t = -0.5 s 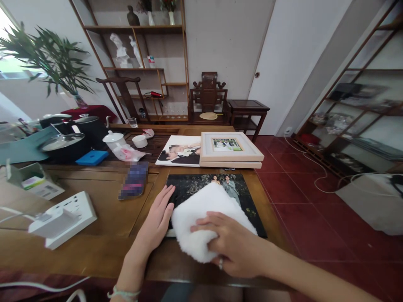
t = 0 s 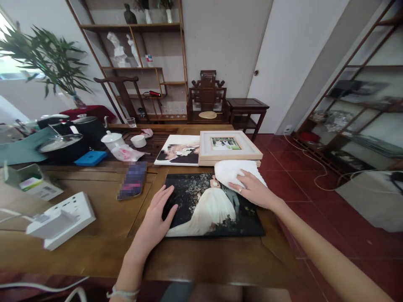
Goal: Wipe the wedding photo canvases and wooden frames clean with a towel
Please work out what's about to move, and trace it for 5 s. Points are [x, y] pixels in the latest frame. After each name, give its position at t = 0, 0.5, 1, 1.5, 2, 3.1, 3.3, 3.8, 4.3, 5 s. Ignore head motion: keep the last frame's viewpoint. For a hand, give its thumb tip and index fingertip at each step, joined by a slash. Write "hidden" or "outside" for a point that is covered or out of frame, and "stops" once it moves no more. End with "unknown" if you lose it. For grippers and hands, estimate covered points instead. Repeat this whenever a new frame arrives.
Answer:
white folded towel: [239, 175] [243, 198] [240, 195] [238, 181] [245, 218] [230, 198] [231, 179] [231, 201] [227, 189] [231, 230]
right hand: [230, 185]/[235, 189] [240, 221]/[240, 226] [238, 218]/[241, 221] [227, 193]/[231, 197] [240, 250]/[239, 250] [223, 222]/[224, 221] [218, 193]/[220, 194] [224, 229]/[222, 228] [217, 212]/[220, 211] [227, 283]/[225, 272]

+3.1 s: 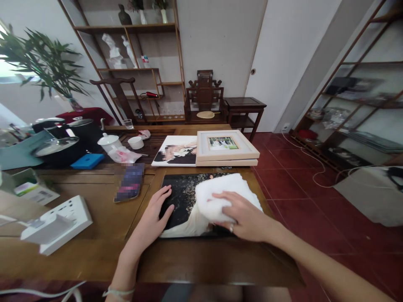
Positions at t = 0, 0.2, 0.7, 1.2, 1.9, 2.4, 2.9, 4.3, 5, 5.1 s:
white folded towel: [227, 198] [227, 179] [228, 200] [224, 189] [228, 229] [225, 175] [234, 224] [218, 180] [207, 225] [206, 211]
right hand: [219, 222]/[221, 221] [215, 194]/[217, 194] [221, 229]/[218, 228] [214, 212]/[217, 211] [224, 283]/[222, 272] [211, 188]/[214, 188] [239, 269]/[232, 265] [202, 194]/[205, 193] [200, 275]/[195, 261] [197, 250]/[195, 240]

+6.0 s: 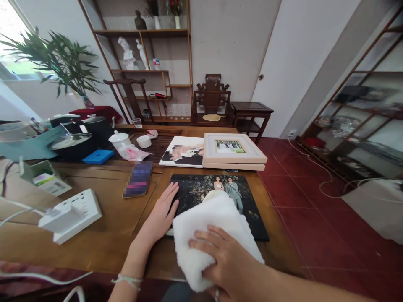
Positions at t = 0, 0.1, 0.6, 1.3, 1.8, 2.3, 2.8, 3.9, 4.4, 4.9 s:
white folded towel: [213, 237] [212, 231] [207, 191] [216, 178] [202, 175] [232, 181] [208, 218] [227, 212] [234, 191] [228, 192]
right hand: [205, 297]/[203, 281] [206, 286]/[199, 269] [192, 212]/[190, 209] [201, 191]/[204, 192] [188, 189]/[192, 189] [216, 190]/[216, 191] [202, 261]/[194, 254] [230, 247]/[220, 246] [232, 216]/[223, 217] [227, 216]/[218, 215]

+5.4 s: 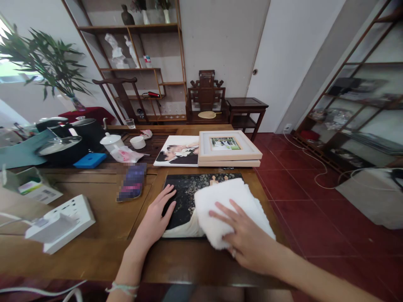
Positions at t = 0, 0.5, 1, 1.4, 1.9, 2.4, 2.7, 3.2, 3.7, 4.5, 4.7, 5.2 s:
white folded towel: [232, 211] [222, 182] [227, 222] [211, 179] [207, 221] [240, 197] [204, 212] [213, 226] [367, 211] [320, 195] [259, 193] [239, 203]
dark wedding photo canvas with white back and stand: [210, 205] [210, 205] [210, 205] [210, 205] [210, 205] [207, 208] [206, 213] [206, 224] [275, 174] [195, 207] [201, 216] [202, 219]
left hand: [175, 202]/[178, 192] [175, 202]/[178, 192] [175, 202]/[179, 192] [175, 202]/[179, 193] [167, 198]/[169, 185] [169, 197]/[162, 184] [158, 195]/[156, 189] [134, 206]/[141, 192] [196, 214]/[187, 198] [161, 207]/[163, 199] [168, 204]/[168, 198] [171, 203]/[168, 196]
right hand: [230, 247]/[221, 247] [216, 201]/[213, 199] [228, 263]/[219, 263] [200, 196]/[196, 193] [208, 264]/[195, 261] [231, 214]/[225, 216] [182, 278]/[187, 246] [204, 264]/[190, 231] [298, 197]/[312, 186] [317, 204]/[324, 196] [265, 223]/[252, 219] [265, 232]/[261, 232]

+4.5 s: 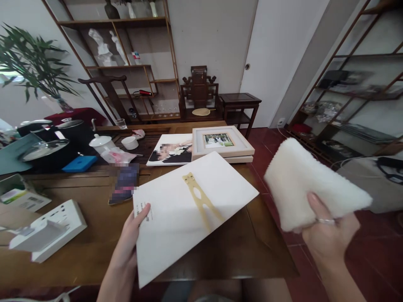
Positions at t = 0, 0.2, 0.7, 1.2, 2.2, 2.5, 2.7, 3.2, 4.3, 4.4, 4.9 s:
white folded towel: [309, 186] [251, 188] [232, 199] [229, 199] [234, 193] [231, 196] [230, 197] [229, 194] [229, 195] [232, 200] [232, 189]
dark wedding photo canvas with white back and stand: [189, 206] [196, 214] [196, 217] [193, 216] [191, 211] [197, 205] stops
left hand: [154, 208]/[156, 200] [161, 204]/[161, 198] [164, 203]/[162, 197] [163, 200]/[160, 194] [168, 205]/[156, 190] [170, 204]/[146, 184] [169, 204]/[151, 184] [171, 207]/[165, 191] [172, 208]/[167, 191] [172, 208]/[166, 191] [174, 203]/[170, 188]
right hand: [306, 195]/[313, 187] [257, 217]/[244, 214] [257, 226]/[254, 226] [255, 206]/[263, 216] [224, 213]/[218, 214] [229, 219]/[222, 226] [221, 224]/[219, 228] [219, 220]/[216, 223] [219, 222]/[216, 222] [222, 228]/[217, 228] [221, 207]/[214, 204]

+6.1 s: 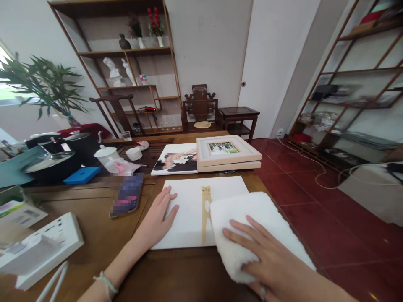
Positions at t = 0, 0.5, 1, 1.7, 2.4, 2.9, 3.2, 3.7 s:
white folded towel: [257, 235] [237, 185] [247, 207] [257, 242] [242, 193] [243, 209] [231, 185] [220, 229]
right hand: [250, 279]/[244, 282] [228, 204]/[223, 207] [242, 237]/[239, 238] [255, 290]/[255, 294] [231, 215]/[229, 219] [228, 235]/[231, 235] [213, 196]/[210, 195] [206, 283]/[203, 273]

